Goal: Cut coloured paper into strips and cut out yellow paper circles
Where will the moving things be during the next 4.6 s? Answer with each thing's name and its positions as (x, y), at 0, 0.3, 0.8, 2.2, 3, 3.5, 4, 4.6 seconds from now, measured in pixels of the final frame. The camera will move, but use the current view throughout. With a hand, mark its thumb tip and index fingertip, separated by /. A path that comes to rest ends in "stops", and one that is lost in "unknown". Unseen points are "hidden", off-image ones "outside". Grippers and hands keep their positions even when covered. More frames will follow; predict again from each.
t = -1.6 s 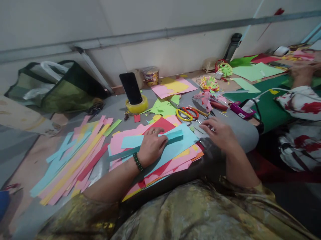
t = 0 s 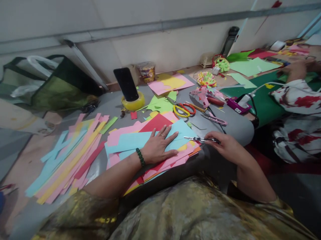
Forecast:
metal cutting blade with dark handle: (200, 139) (200, 141) (194, 144) (190, 146) (181, 150) (187, 146) (182, 148) (170, 154)
light blue paper sheet: (153, 139) (153, 139) (153, 139) hidden (156, 137) (160, 136) stops
right hand: (205, 140)/(204, 142) (205, 142)/(204, 144) (200, 144)/(199, 147) (199, 146)/(196, 149) (186, 150)/(184, 152) (193, 145)/(192, 147) (189, 149)/(188, 150) (180, 154)/(178, 156)

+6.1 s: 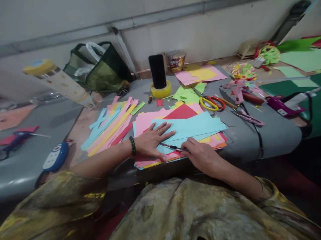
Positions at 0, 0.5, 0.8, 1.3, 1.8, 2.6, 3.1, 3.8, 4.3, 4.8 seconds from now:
metal cutting blade with dark handle: (175, 148) (184, 146) (243, 116) (237, 118) (241, 122) stops
light blue paper sheet: hidden (184, 124) (184, 124) (184, 124) (184, 124) (177, 126) (178, 126) (174, 135) (170, 131) (169, 133)
light blue paper strip: hidden (186, 136) (184, 137) (186, 133) (149, 115) (124, 129) stops
right hand: (180, 151)/(179, 150) (197, 147)/(195, 149) (250, 121)/(250, 125) (236, 121)/(234, 120) (207, 127)/(203, 124) (194, 128)/(187, 128) (187, 130)/(185, 128) (188, 136)/(185, 137) (190, 130)/(190, 131) (190, 132)/(191, 134)

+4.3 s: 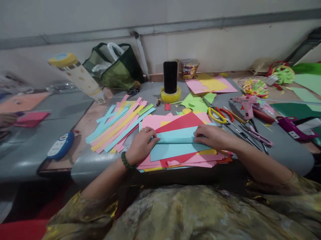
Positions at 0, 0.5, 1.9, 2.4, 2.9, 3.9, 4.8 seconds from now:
light blue paper sheet: (176, 137) (174, 140) (177, 136) (175, 136) (176, 133) (180, 133) (181, 135)
left hand: (157, 137)/(156, 140) (164, 146)/(161, 133) (154, 134)/(154, 138) (150, 134)/(150, 138) (145, 136)/(140, 137) (143, 139)/(138, 139) (152, 139)/(149, 144)
right hand: (195, 139)/(195, 140) (196, 141)/(196, 143) (198, 138)/(203, 142) (200, 138)/(202, 141) (210, 129)/(212, 129) (218, 125)/(217, 127) (208, 130)/(214, 135)

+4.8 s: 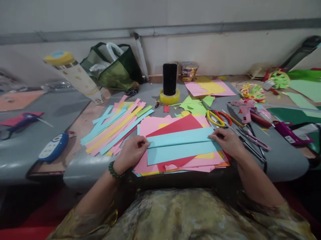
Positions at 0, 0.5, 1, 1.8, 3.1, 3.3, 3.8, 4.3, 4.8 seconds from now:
light blue paper sheet: (180, 138) (180, 138) (181, 138) (186, 138) (194, 134) (193, 134) (181, 137) stops
left hand: (150, 142)/(147, 147) (148, 143)/(153, 132) (149, 149)/(162, 150) (170, 157)/(178, 146) (201, 162)/(199, 146) (199, 162)/(200, 145) (195, 169)/(192, 146) (166, 170)/(156, 148) (164, 168)/(155, 148)
right hand: (206, 133)/(212, 139) (207, 134)/(209, 135) (206, 135)/(207, 130) (207, 136)/(205, 131) (202, 140)/(205, 127) (206, 139)/(206, 128) (213, 138)/(208, 129) stops

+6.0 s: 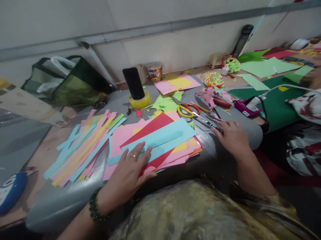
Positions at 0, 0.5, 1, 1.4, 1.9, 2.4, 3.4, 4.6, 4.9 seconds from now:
metal cutting blade with dark handle: (211, 125) (214, 130) (200, 133) (197, 133) (200, 138) (199, 141) (198, 140) (197, 137) (198, 141)
left hand: (154, 171)/(153, 149) (169, 139)/(171, 136) (169, 136)/(170, 140) (169, 137)/(170, 140) (177, 143)/(179, 133) (180, 149)/(180, 133) (191, 152)/(187, 131) unknown
right hand: (211, 128)/(210, 126) (221, 135)/(217, 133) (210, 137)/(204, 136) (207, 135)/(202, 135) (205, 140)/(198, 139) (205, 142)/(197, 141) (206, 142)/(199, 141) (204, 139)/(197, 138) (202, 141)/(196, 141)

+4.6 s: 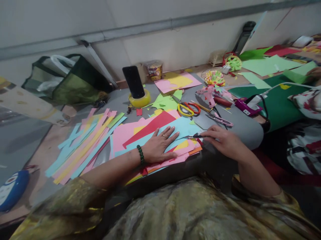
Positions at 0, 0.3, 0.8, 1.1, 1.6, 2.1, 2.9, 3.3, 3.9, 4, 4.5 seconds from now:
metal cutting blade with dark handle: (198, 136) (198, 139) (194, 140) (201, 137) (200, 140) (194, 142) (185, 145) (187, 144) (196, 140) (193, 140) (183, 144)
light blue paper sheet: hidden hidden (155, 142) (167, 135) (167, 136) (168, 137) (167, 137) (168, 137) (172, 135) stops
right hand: (205, 137)/(198, 137) (203, 140)/(196, 140) (203, 141)/(196, 140) (208, 137)/(202, 137) (205, 140)/(199, 140) (201, 143)/(194, 142) (192, 145)/(185, 145) (191, 145)/(185, 145) (200, 141)/(193, 140) (199, 141)/(193, 140) (190, 143)/(184, 145)

